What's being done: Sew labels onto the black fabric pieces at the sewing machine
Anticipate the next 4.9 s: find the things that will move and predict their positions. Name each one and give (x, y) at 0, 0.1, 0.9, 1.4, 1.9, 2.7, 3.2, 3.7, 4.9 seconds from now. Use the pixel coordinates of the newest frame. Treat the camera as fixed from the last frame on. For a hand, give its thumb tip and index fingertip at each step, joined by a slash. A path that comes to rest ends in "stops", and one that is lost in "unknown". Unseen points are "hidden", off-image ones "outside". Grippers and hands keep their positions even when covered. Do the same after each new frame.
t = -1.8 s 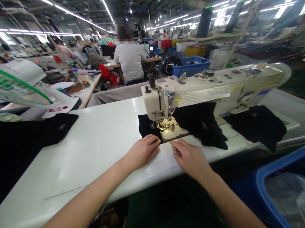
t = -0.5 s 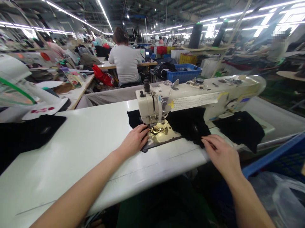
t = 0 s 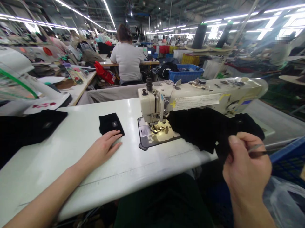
black labeled fabric piece: (111, 125) (99, 127) (91, 132) stops
black labeled fabric piece: (217, 132) (211, 133) (174, 138) (166, 154) (147, 153) (127, 155) (131, 162) (135, 156) (147, 155)
small metal thread snips: (256, 152) (247, 149) (205, 134) (231, 121) (179, 150) (165, 152) (162, 155) (165, 162) (172, 182)
left hand: (121, 143)/(122, 136) (113, 146)/(112, 138) (159, 137)/(159, 143) (156, 142)/(160, 144) (146, 140)/(147, 143) (136, 139)/(137, 145) (138, 133)/(137, 137) (136, 128)/(136, 130) (149, 130)/(151, 132)

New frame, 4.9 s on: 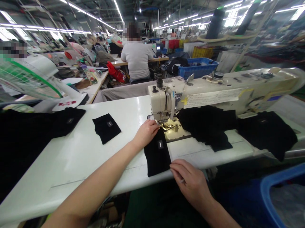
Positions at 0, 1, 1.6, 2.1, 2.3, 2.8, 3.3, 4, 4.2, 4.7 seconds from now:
black labeled fabric piece: (157, 152) (158, 153) (156, 140) (153, 128) (152, 125) (147, 116) (145, 114) (120, 118) (122, 121) (122, 121)
black labeled fabric piece: hidden hidden hidden (211, 127) (211, 127) (211, 127) (212, 126) (186, 149) (177, 158) (172, 170)
small metal thread snips: (183, 181) (178, 181) (180, 161) (182, 147) (183, 142) hidden hidden hidden (199, 153) (202, 159)
left hand: (159, 128)/(160, 129) (157, 141)/(164, 138) (166, 168)/(168, 161) (163, 152)/(166, 146) (161, 146)/(164, 140) (159, 132)/(161, 130) (159, 130)/(161, 127) (147, 137)/(143, 127) (172, 176)/(172, 134) (167, 146)/(163, 145)
right hand: (176, 170)/(169, 168) (178, 172)/(168, 168) (176, 167)/(167, 162) (171, 150)/(165, 147) (180, 139)/(175, 136) (212, 122)/(208, 115) (220, 116)/(213, 113) unknown

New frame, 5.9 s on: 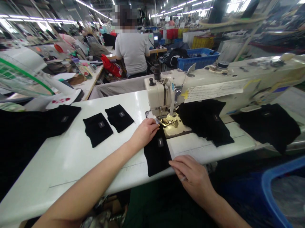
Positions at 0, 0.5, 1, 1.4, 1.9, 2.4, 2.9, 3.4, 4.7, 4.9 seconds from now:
black labeled fabric piece: (157, 151) (157, 150) (157, 148) (156, 138) (155, 135) (153, 128) (151, 121) (147, 116) (137, 110) (121, 109)
black labeled fabric piece: (215, 124) (215, 124) (215, 124) (215, 124) (215, 124) (215, 124) (213, 124) (214, 121) (186, 161) (182, 165)
small metal thread snips: (183, 178) (180, 176) (179, 171) (181, 176) (200, 151) (216, 131) (229, 115) (233, 118) (209, 156) (203, 156)
left hand: (159, 128)/(160, 129) (158, 127)/(159, 127) (158, 126)/(159, 126) (167, 164)/(169, 162) (166, 164)/(169, 157) (164, 152)/(167, 147) (160, 143)/(164, 139) (159, 134)/(162, 131) (148, 127)/(150, 120) (134, 123)/(134, 118)
right hand: (178, 167)/(169, 164) (176, 165)/(168, 163) (175, 163)/(168, 163) (179, 169)/(168, 161) (176, 161)/(166, 155) (217, 115)/(220, 120) (216, 114)/(220, 119) (225, 110)/(223, 112) (193, 147)/(194, 147) (189, 149)/(188, 149)

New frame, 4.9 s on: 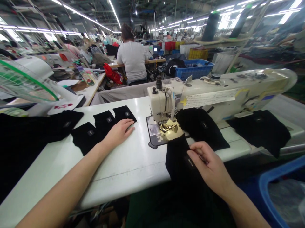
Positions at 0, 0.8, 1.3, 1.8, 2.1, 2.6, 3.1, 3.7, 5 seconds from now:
black labeled fabric piece: (183, 163) (159, 161) (159, 157) (158, 153) (159, 153) (159, 151) (157, 141) (158, 143) (154, 125)
small metal thread snips: (202, 158) (186, 170) (184, 179) (183, 179) (181, 179) (177, 176) (178, 183) (178, 179) (183, 165)
left hand: (136, 128)/(136, 123) (158, 132)/(157, 132) (160, 132)/(160, 135) (159, 131)/(161, 132) (159, 131)/(161, 130) (159, 131)/(160, 130) (165, 163)/(169, 159) (163, 175)/(172, 167) (161, 146)/(165, 141)
right hand: (189, 152)/(189, 152) (175, 167)/(173, 161) (176, 175)/(169, 169) (177, 169)/(170, 167) (177, 169)/(170, 167) (176, 169)/(169, 168) (182, 177)/(169, 165) (181, 173)/(170, 168) (189, 164)/(175, 154)

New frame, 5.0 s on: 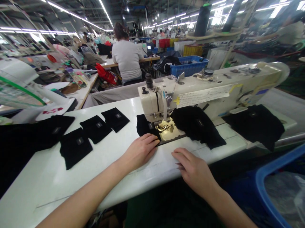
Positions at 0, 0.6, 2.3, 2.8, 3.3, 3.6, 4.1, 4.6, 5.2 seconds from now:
black labeled fabric piece: (147, 127) (142, 119) (142, 127) (142, 127) (119, 119) (116, 124) stops
black labeled fabric piece: (201, 127) (201, 127) (200, 131) (199, 127) (204, 126) (194, 153) (185, 168) (158, 161) (154, 156)
small metal thread snips: (180, 166) (184, 165) (216, 125) (218, 121) (227, 119) (229, 146) (229, 157) (194, 169) (182, 178)
left hand: (157, 148)/(161, 143) (154, 136)/(158, 134) (139, 128)/(138, 129) (137, 122)/(135, 121) (122, 121)/(117, 120) (175, 143)/(175, 141) (174, 167)/(173, 169) (154, 135)/(153, 137) (153, 135)/(155, 135)
right hand: (186, 165)/(172, 156) (190, 163)/(176, 155) (206, 125)/(210, 128) (208, 118)/(211, 120) (215, 113)/(215, 110) (202, 136)/(202, 133) (200, 148)/(199, 148) (176, 171)/(182, 176) (172, 174)/(166, 172)

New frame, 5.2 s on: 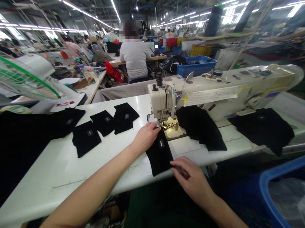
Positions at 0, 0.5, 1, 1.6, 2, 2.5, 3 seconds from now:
black labeled fabric piece: (159, 151) (158, 148) (158, 148) (157, 139) (156, 135) (153, 126) (148, 117)
left hand: (158, 131)/(160, 132) (158, 129)/(160, 128) (157, 129)/(160, 127) (162, 149)/(166, 146) (166, 161)/(169, 156) (163, 146)/(166, 142) (159, 133)/(162, 131)
right hand: (175, 169)/(170, 166) (174, 164)/(170, 164) (175, 164)/(170, 165) (179, 168)/(169, 162) (177, 162)/(168, 157) (171, 146)/(165, 143) (174, 148)/(167, 142)

